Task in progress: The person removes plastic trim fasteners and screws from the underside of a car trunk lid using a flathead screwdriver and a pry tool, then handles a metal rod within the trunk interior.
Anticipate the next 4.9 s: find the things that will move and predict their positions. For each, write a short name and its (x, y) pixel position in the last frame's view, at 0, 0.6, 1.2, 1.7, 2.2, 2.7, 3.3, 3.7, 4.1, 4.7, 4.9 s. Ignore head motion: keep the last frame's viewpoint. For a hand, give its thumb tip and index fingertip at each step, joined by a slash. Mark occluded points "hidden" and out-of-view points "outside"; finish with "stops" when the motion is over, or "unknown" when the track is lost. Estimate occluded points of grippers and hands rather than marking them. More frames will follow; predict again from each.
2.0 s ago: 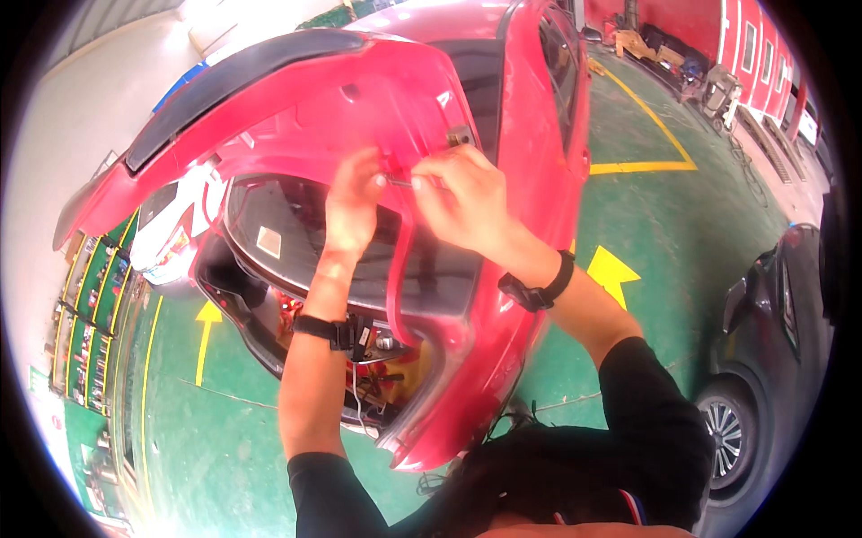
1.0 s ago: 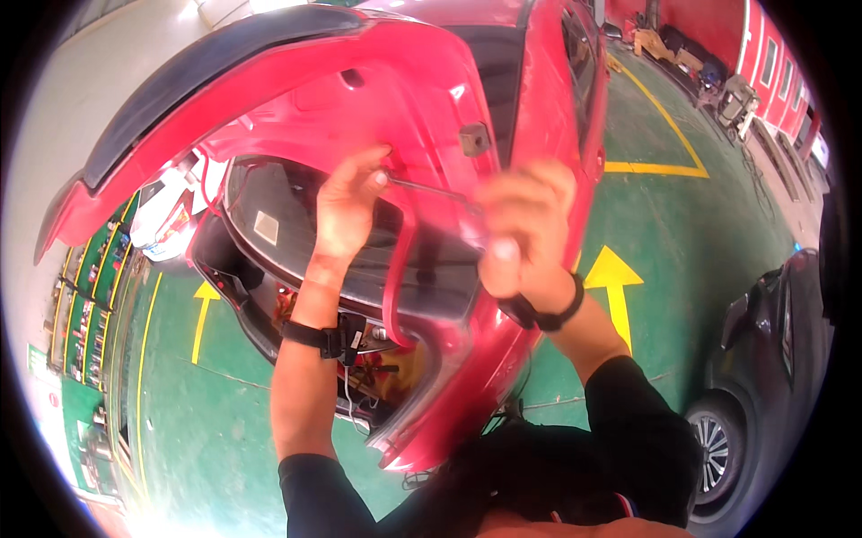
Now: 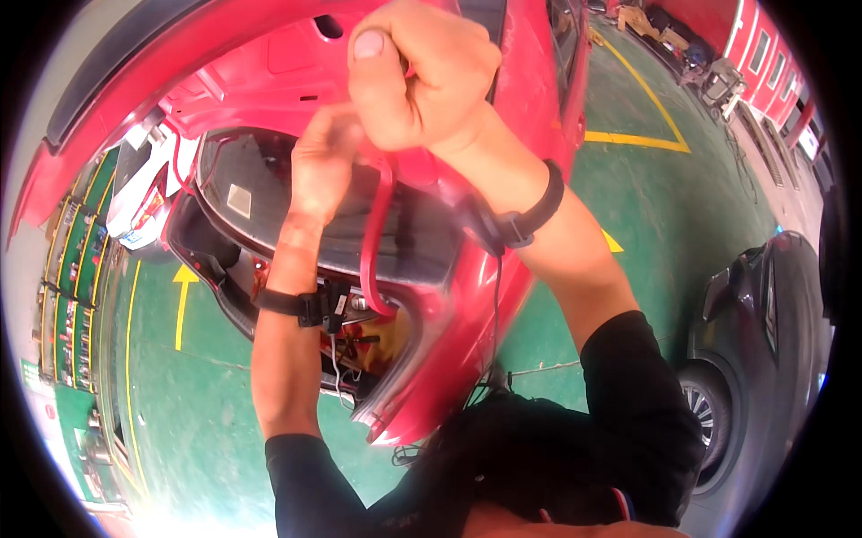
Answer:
small silver ratchet wrench: hidden hidden hidden (393, 156) (382, 148) (387, 160) (392, 172) (395, 179) (397, 179) (416, 188) (397, 176)
left hand: (360, 127)/(363, 107) (358, 123)/(359, 100) (352, 129)/(350, 101) (356, 126)/(355, 97) (358, 131)/(358, 101) (360, 132)/(359, 104) (354, 133)/(349, 108) (370, 168)/(370, 153) (374, 167)/(373, 157) (371, 173)/(375, 170) (368, 167)/(375, 171)
right hand: (362, 30)/(372, 47) (344, 69)/(364, 62) (355, 98)/(356, 85) (414, 178)/(420, 167) (424, 160)/(414, 179) (369, 47)/(379, 90) (385, 119)/(399, 109) (418, 194)/(424, 187) (420, 186)/(422, 177) (450, 240)/(460, 221) (430, 211)/(435, 198)

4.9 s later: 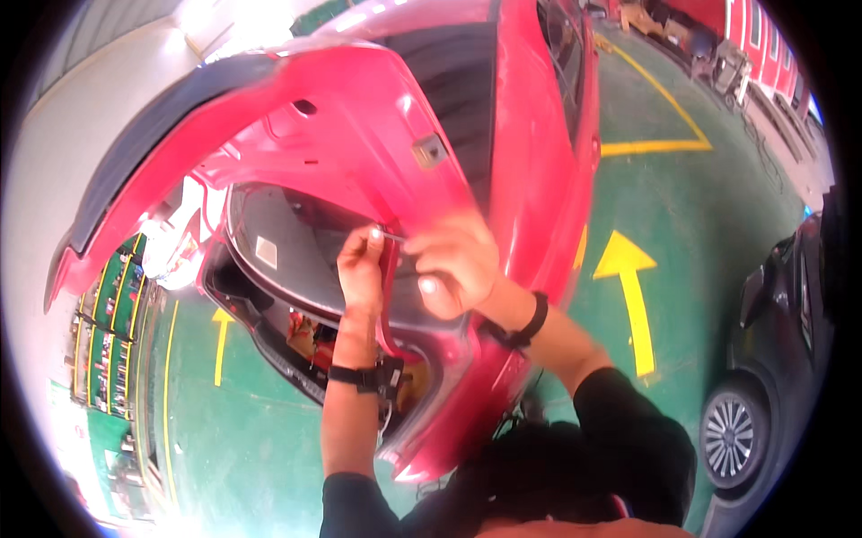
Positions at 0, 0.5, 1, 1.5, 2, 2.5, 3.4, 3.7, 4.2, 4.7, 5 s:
small silver ratchet wrench: (397, 238) hidden hidden hidden hidden (364, 226) (400, 229) (426, 241) (344, 229) (353, 225) (351, 225)
left hand: (375, 227)/(383, 229) (378, 231)/(387, 236) (383, 236)/(389, 236) (387, 239)/(390, 233) (317, 219)/(317, 210) (346, 218)/(333, 195) (386, 232)/(385, 232) (379, 229)/(386, 226) (365, 236)/(333, 230) (367, 229)/(333, 207) (368, 228)/(347, 194)
right hand: (422, 277)/(428, 262) (401, 256)/(406, 243) (318, 181)/(329, 188) (257, 208)/(269, 196) (294, 222)/(286, 187) (387, 253)/(385, 226) (394, 237)/(418, 241) (438, 260)/(456, 256) (469, 253)/(475, 231) stops

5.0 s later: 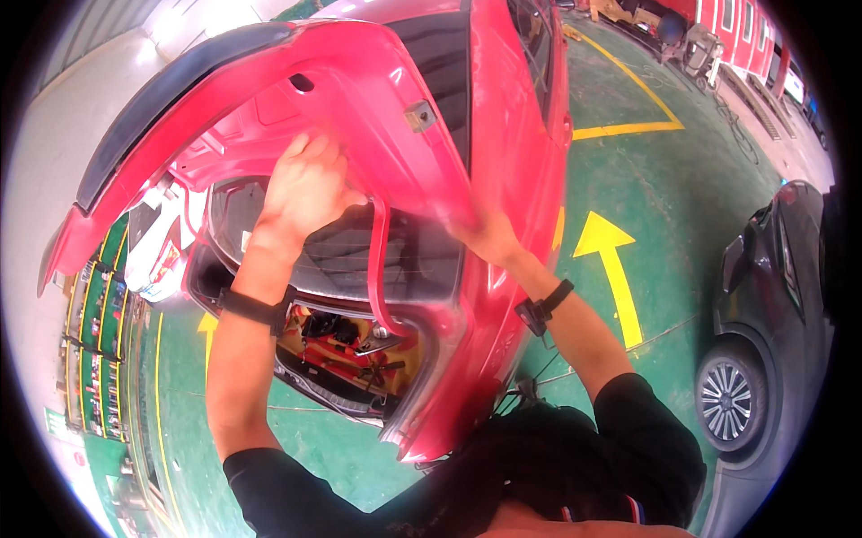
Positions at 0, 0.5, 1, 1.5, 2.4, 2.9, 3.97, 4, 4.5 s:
small silver ratchet wrench: (343, 198) (340, 202) (347, 216) (335, 197) (366, 217) (334, 203) (358, 215) (350, 217) (332, 198)
left hand: (360, 199)/(340, 167) (360, 205)/(347, 199) (358, 216)/(344, 222) (354, 206)/(321, 191) (363, 209)/(372, 217) (355, 207)/(323, 199) (351, 208)/(368, 229) (351, 209)/(362, 230) (354, 205)/(318, 197)

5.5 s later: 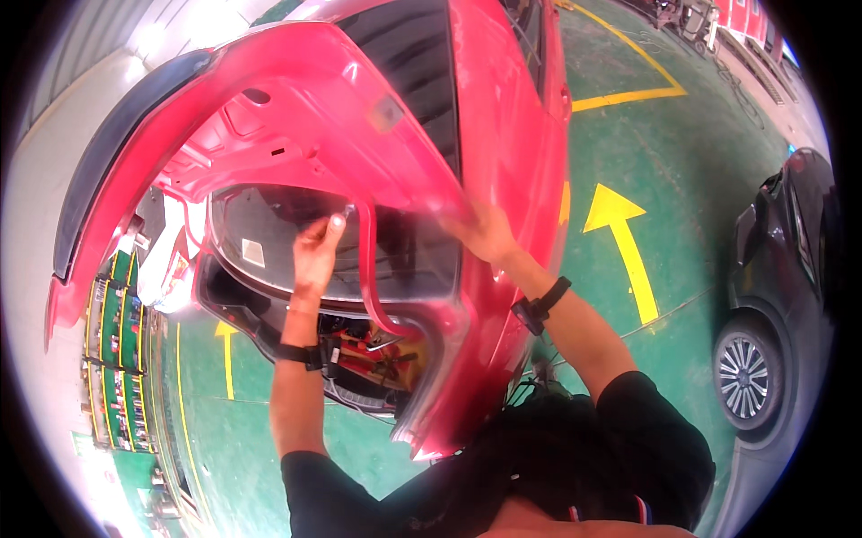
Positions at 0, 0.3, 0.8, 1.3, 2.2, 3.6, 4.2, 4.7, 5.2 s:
small silver ratchet wrench: (337, 221) (317, 205) (356, 208) (307, 292) (345, 475) hidden hidden hidden hidden
long metal T-handle wrench: hidden hidden hidden hidden hidden hidden (257, 355) (182, 305) (177, 269)
left hand: (339, 215)/(340, 227) (336, 209)/(303, 207) (352, 208)/(357, 209) (300, 292)/(313, 306) (351, 486)/(359, 484) (270, 449)/(278, 451) (237, 369)/(248, 370) (184, 293)/(190, 300) (177, 253)/(181, 262)
right hand: (446, 218)/(448, 202) (446, 219)/(447, 202) (448, 216)/(453, 201) (452, 208)/(464, 194) (340, 475)/(343, 464) (383, 365)/(390, 364) (261, 374)/(268, 373) (181, 324)/(189, 321) (176, 293)/(178, 288)

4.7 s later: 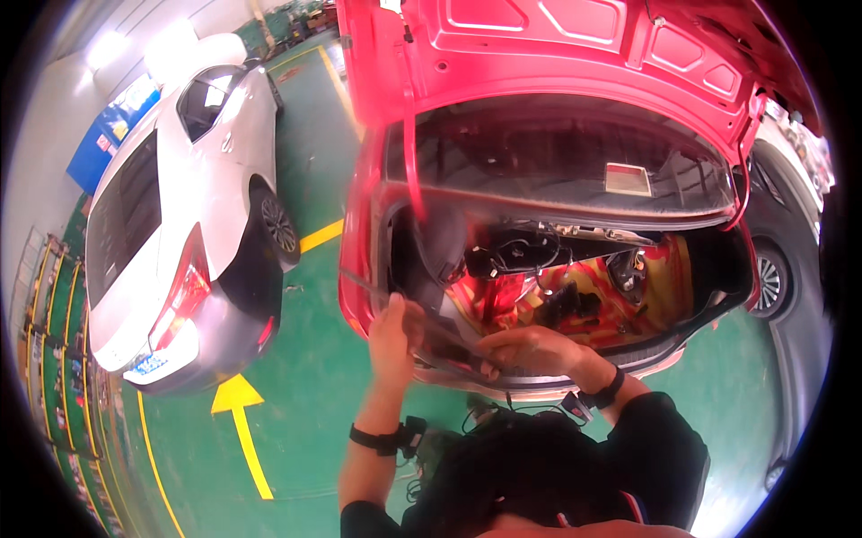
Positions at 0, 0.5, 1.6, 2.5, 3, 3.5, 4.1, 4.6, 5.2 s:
long metal T-handle wrench: (420, 320) (438, 214) (423, 151) (418, 154) (413, 147) stops
left hand: (400, 296)/(423, 310) (432, 176)/(442, 202) (427, 125)/(431, 143) (426, 179)/(425, 204) (431, 171)/(425, 189) (426, 167)/(422, 189) stops
right hand: (520, 344)/(479, 347) (462, 271)/(445, 265) (430, 199)/(417, 191) (420, 226)/(412, 235) (419, 219)/(418, 192) (404, 209)/(391, 185) (409, 206)/(407, 213) (398, 213)/(412, 223) (415, 213)/(409, 226)

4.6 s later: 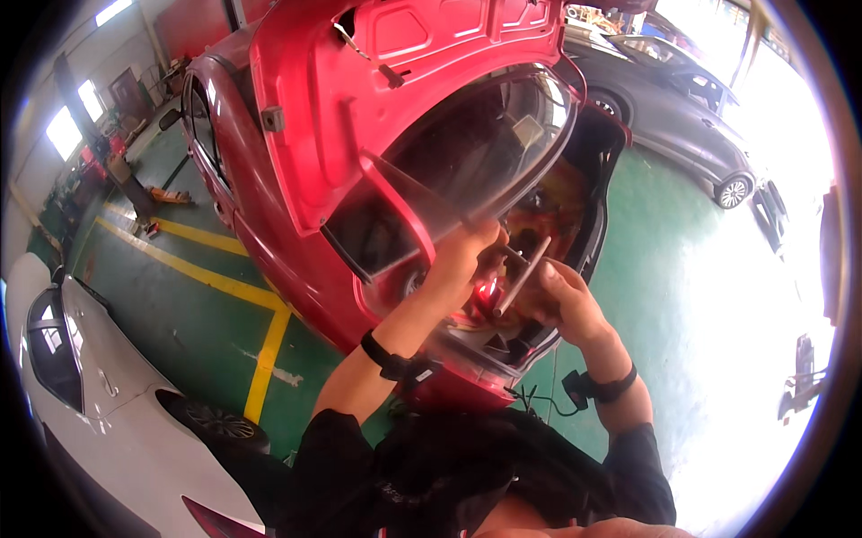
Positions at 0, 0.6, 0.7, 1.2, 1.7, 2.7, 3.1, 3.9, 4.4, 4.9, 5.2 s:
left hand: (489, 219)/(501, 240) (493, 217)/(504, 239) (487, 215)/(498, 237) (483, 220)/(496, 243) (481, 211)/(495, 233) (476, 213)/(486, 229) (471, 209)/(484, 227) (462, 202)/(475, 217) (456, 199)/(470, 215) (456, 199)/(469, 213) (451, 192)/(464, 207)
right hand: (534, 272)/(527, 274) (544, 260)/(525, 278) (522, 264)/(512, 267) (533, 283)/(545, 247) (492, 325)/(501, 298) (509, 311)/(500, 292) (502, 327)/(494, 316) (520, 285)/(534, 246) (547, 263)/(509, 318) (523, 291)/(528, 279) (518, 317)/(519, 305)

